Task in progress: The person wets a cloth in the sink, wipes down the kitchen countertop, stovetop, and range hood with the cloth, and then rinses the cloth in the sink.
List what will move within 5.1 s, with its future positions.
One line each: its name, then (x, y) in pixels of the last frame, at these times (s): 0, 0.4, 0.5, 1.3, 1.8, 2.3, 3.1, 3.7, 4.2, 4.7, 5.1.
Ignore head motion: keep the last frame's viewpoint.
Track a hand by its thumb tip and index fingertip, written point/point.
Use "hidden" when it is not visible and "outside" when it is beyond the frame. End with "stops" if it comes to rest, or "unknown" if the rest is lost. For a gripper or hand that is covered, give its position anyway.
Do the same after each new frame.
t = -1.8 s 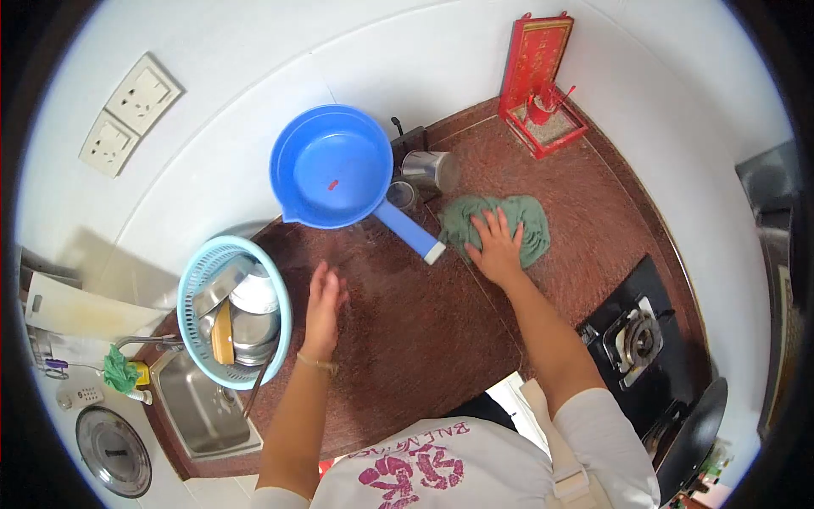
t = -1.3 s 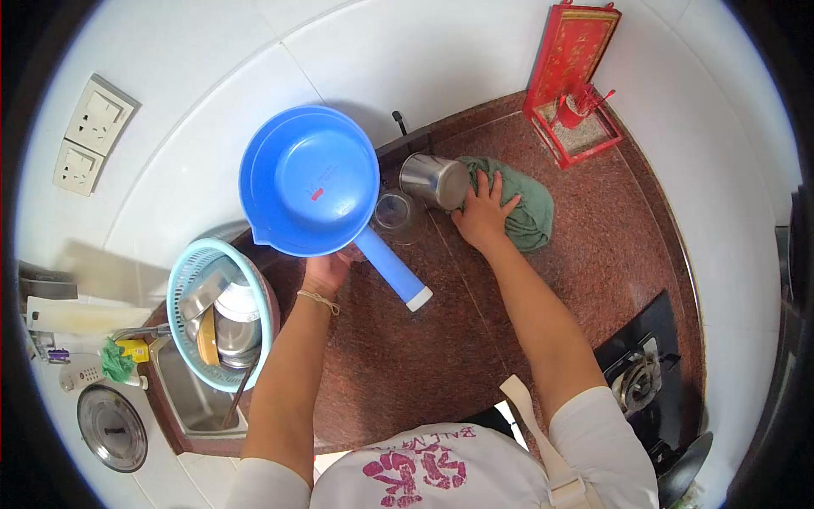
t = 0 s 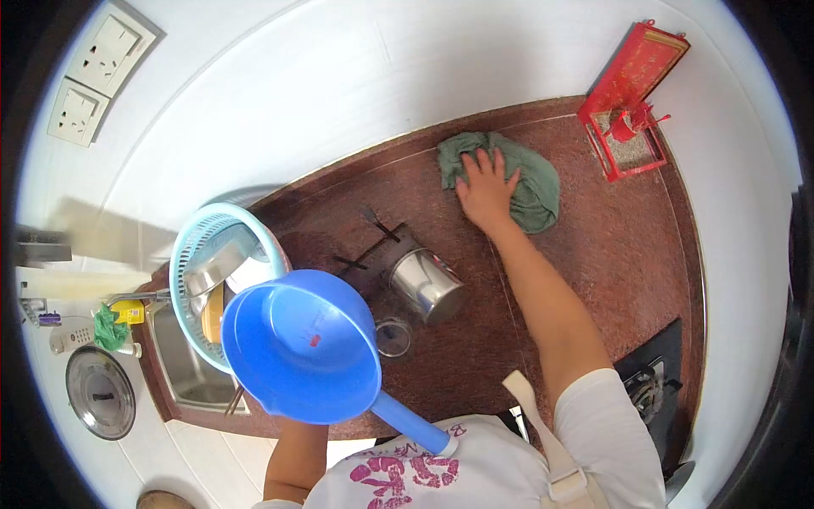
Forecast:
grey-green cleaning cloth: (506, 176) (407, 184) (413, 191) (514, 173) (563, 258) (550, 273) (499, 379) (358, 400) (557, 481) (573, 493) (590, 453)
right hand: (463, 183)/(470, 156) (387, 227)/(368, 215) (407, 237)/(383, 231) (507, 198)/(501, 178) (552, 288)/(551, 269) (515, 290)/(520, 267) (458, 374)/(477, 359) (360, 420)/(349, 411) (543, 494)/(550, 485) (549, 501)/(564, 496) (575, 468)/(585, 458)

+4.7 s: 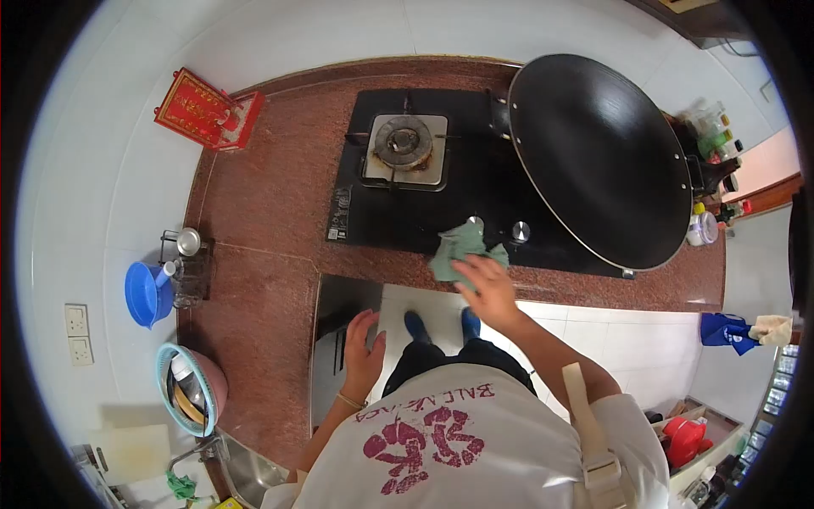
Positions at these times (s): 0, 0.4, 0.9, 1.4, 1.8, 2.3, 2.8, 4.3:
grey-green cleaning cloth: (464, 252) (412, 217) (501, 159) (509, 203) (633, 278) (681, 283) (680, 279) (646, 141)
left hand: (381, 337)/(377, 317) (339, 285)/(338, 267) (319, 247)/(321, 232) (370, 229)/(379, 218) (461, 261)/(472, 252) (609, 314)/(620, 306) (649, 301)/(660, 290) (631, 318)/(633, 288)
right hand: (459, 287)/(457, 264) (428, 240)/(416, 224) (511, 161)/(518, 143) (539, 221)/(545, 202) (626, 287)/(628, 274) (679, 298)/(680, 287) (672, 300)/(679, 287) (639, 146)/(642, 129)

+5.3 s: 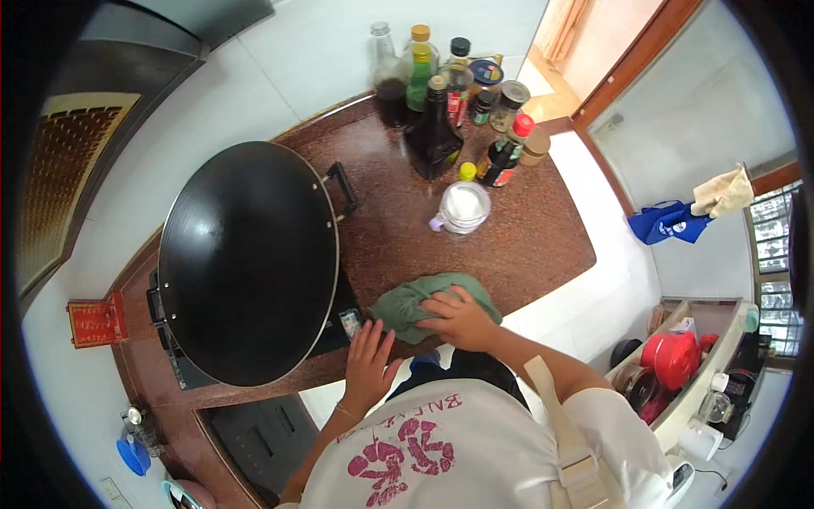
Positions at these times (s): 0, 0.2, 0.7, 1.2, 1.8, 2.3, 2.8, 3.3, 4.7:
grey-green cleaning cloth: (430, 303) (501, 274) (457, 303) (380, 350) (259, 388) (219, 397) (195, 369) (176, 387) hidden
left hand: (400, 362)/(392, 332) (428, 335)/(416, 302) (426, 373)/(402, 347) (386, 412)/(355, 401) (316, 470)/(296, 462) (255, 445)/(238, 434) (212, 426)/(197, 414) (163, 397)/(155, 382) (154, 388)/(150, 371)
right hand: (443, 336)/(421, 324) (513, 309)/(499, 288) (473, 343)/(446, 334) (410, 376)/(377, 382) (278, 408)/(255, 406) (235, 414)/(219, 413) (212, 386)/(198, 384) (172, 381)/(171, 374) unknown

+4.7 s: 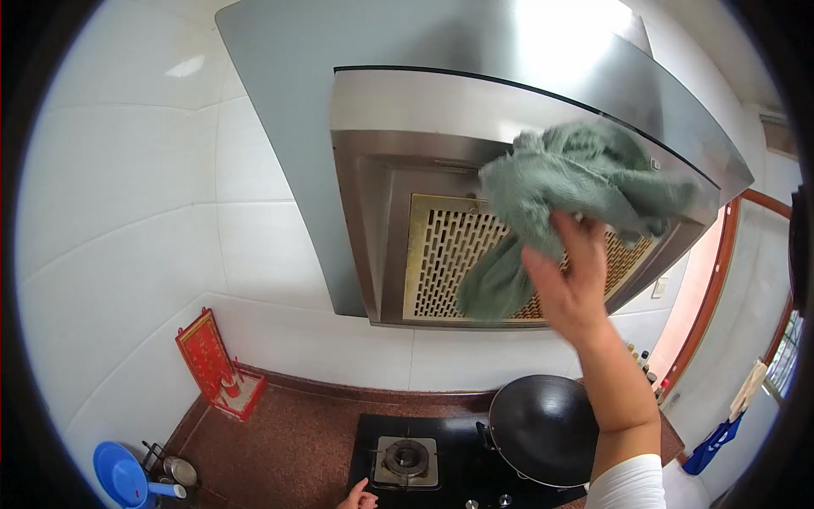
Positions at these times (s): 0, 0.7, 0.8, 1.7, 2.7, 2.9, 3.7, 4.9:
grey-green cleaning cloth: (572, 191) (385, 135) (497, 158) (331, 112) (339, 133) (285, 162) (362, 292) (664, 172)
left hand: (369, 499)/(367, 482) (357, 498)/(351, 479) (343, 499)/(337, 482) (368, 501)/(362, 485) (366, 498)/(361, 481) (360, 500)/(355, 485) outside/(335, 502) (469, 507)/(462, 491)
right hand: (526, 256)/(530, 199) (381, 194)/(365, 154) (474, 193)/(471, 151) (312, 150)/(304, 128) (316, 147)/(319, 90) (282, 193)/(299, 171) (341, 309)/(357, 304) (677, 149)/(669, 127)

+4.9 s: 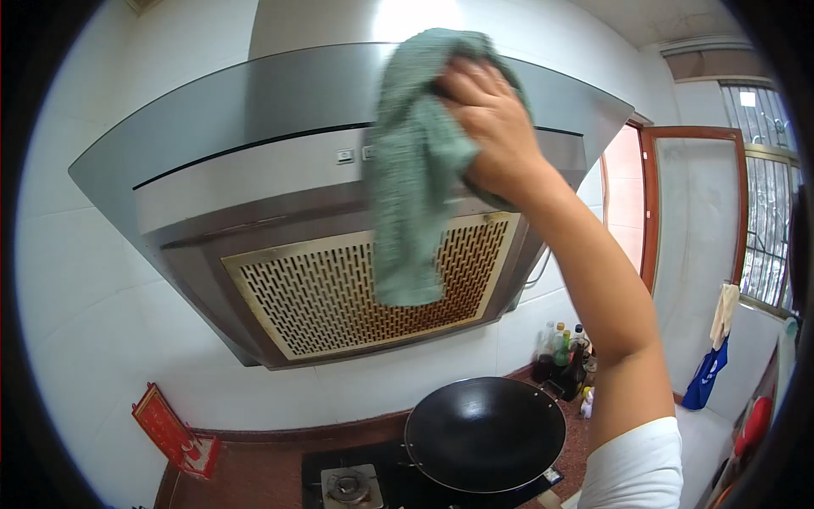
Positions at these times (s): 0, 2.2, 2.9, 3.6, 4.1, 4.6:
grey-green cleaning cloth: (432, 153) hidden (542, 256) (550, 254) (563, 250) (578, 244)

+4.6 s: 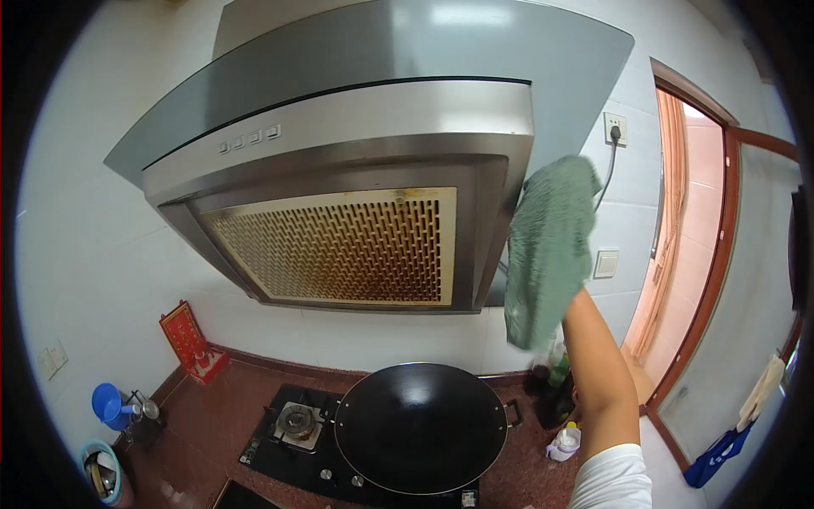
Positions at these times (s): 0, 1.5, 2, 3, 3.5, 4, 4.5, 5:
grey-green cleaning cloth: (551, 248) (187, 438) (197, 492) hidden hidden hidden hidden hidden
right hand: (540, 221)/(552, 189) (171, 427)/(170, 419) (193, 503)/(192, 499) unknown

